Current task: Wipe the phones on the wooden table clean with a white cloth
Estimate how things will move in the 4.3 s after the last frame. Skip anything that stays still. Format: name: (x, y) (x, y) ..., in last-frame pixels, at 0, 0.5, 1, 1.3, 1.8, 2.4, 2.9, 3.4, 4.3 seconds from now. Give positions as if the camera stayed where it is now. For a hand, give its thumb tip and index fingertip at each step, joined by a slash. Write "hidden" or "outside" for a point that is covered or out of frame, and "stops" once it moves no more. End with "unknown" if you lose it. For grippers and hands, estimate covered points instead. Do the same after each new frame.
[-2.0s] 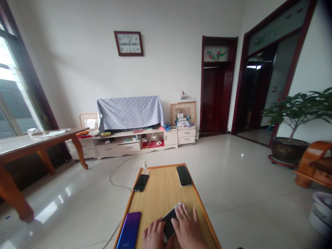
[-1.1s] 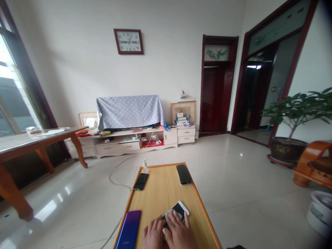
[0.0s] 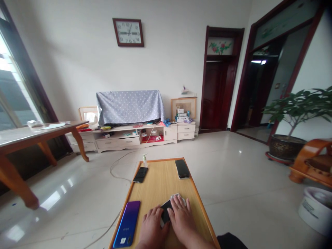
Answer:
small white cloth: (175, 197) (178, 196) (175, 192) (167, 203) (165, 202) (165, 201) (167, 199) (171, 202) (171, 195)
left hand: (166, 224)/(165, 212) (165, 223)/(164, 210) (165, 223)/(163, 210) (163, 223)/(163, 210) (163, 223)/(163, 209) stops
right hand: (171, 208)/(170, 198) (172, 207)/(174, 196) (171, 201)/(172, 193) (165, 213)/(163, 204) (164, 214)/(160, 204) (164, 212)/(159, 203) (166, 209)/(162, 200) (170, 214)/(165, 204) (169, 204)/(167, 196)

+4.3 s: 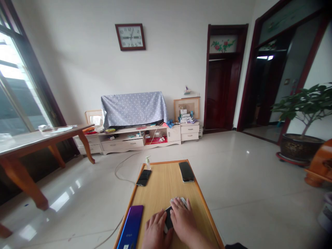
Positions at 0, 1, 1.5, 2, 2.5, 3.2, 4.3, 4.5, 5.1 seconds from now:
small white cloth: (175, 201) (179, 208) (178, 205) (178, 196) (181, 207) (180, 203) (178, 202) (179, 202) (181, 205)
right hand: (173, 210)/(170, 201) (177, 223)/(174, 210) (176, 217)/(173, 205) (175, 207)/(174, 198) (180, 221)/(178, 209) (178, 216)/(176, 205) (175, 213)/(173, 204) (174, 214)/(175, 203) (176, 219)/(176, 207)

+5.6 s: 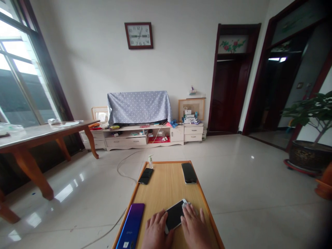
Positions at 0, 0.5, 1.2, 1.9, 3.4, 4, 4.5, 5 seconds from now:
small white cloth: (185, 206) (184, 207) (180, 208) (176, 211) (176, 202) (176, 203) (171, 207) (179, 205)
right hand: (182, 219)/(181, 207) (181, 218)/(181, 207) (176, 222)/(176, 210) (174, 224)/(172, 213) (175, 211)/(171, 202) (176, 213)/(172, 205) (172, 220)/(167, 210) (177, 219)/(176, 207)

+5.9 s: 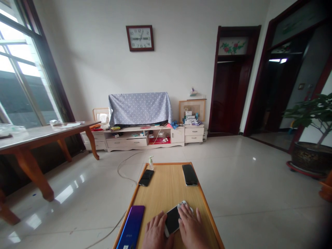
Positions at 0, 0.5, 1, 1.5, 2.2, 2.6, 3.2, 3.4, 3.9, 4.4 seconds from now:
small white cloth: (182, 205) (183, 205) (182, 206) (169, 213) (177, 204) (167, 214) (169, 219) (171, 221) (178, 216) (185, 209)
left hand: (170, 237)/(167, 216) (166, 239)/(165, 216) (168, 237)/(166, 214) (166, 233)/(163, 212) (168, 236)/(165, 213) (164, 233)/(165, 213) (164, 237)/(164, 215) (164, 237)/(165, 216) (168, 235)/(166, 216) (168, 237)/(166, 216)
right hand: (181, 220)/(177, 207) (183, 218)/(179, 207) (178, 218)/(178, 207) (169, 221)/(164, 214) (174, 213)/(171, 206) (165, 225)/(161, 216) (164, 233)/(159, 225) (169, 235)/(163, 226) (173, 227)/(171, 219) (183, 216)/(180, 210)

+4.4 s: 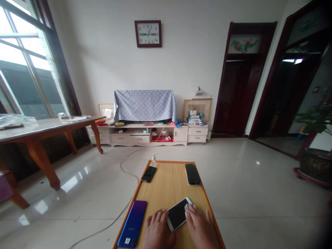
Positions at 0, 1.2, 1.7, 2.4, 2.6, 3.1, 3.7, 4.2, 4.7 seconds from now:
small white cloth: (189, 207) (182, 210) (175, 214) (176, 212) (184, 204) (175, 211) (173, 210) (172, 207) (177, 205)
right hand: (187, 214)/(183, 208) (181, 217)/(177, 213) (174, 224)/(169, 217) (174, 221)/(169, 216) (184, 211)/(181, 206) (174, 220)/(168, 216) (172, 219)/(168, 214) (172, 216)/(167, 211) (176, 215)/(173, 208)

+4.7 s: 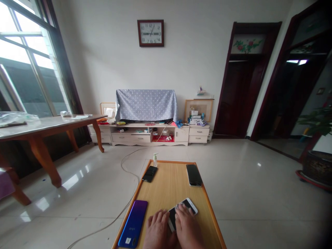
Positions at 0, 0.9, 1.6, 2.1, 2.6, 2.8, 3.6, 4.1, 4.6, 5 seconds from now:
small white cloth: (179, 206) (175, 206) (174, 209) (176, 210) (179, 214) (178, 207) (182, 210) (183, 206) (185, 209) (187, 209)
right hand: (178, 216)/(175, 209) (176, 215)/(170, 210) (176, 217)/(169, 212) (177, 219)/(170, 214) (180, 224)/(173, 218) (179, 216)/(174, 210) (183, 219)/(177, 212) (184, 214)/(179, 207) (186, 218)/(181, 211) (188, 220)/(183, 211)

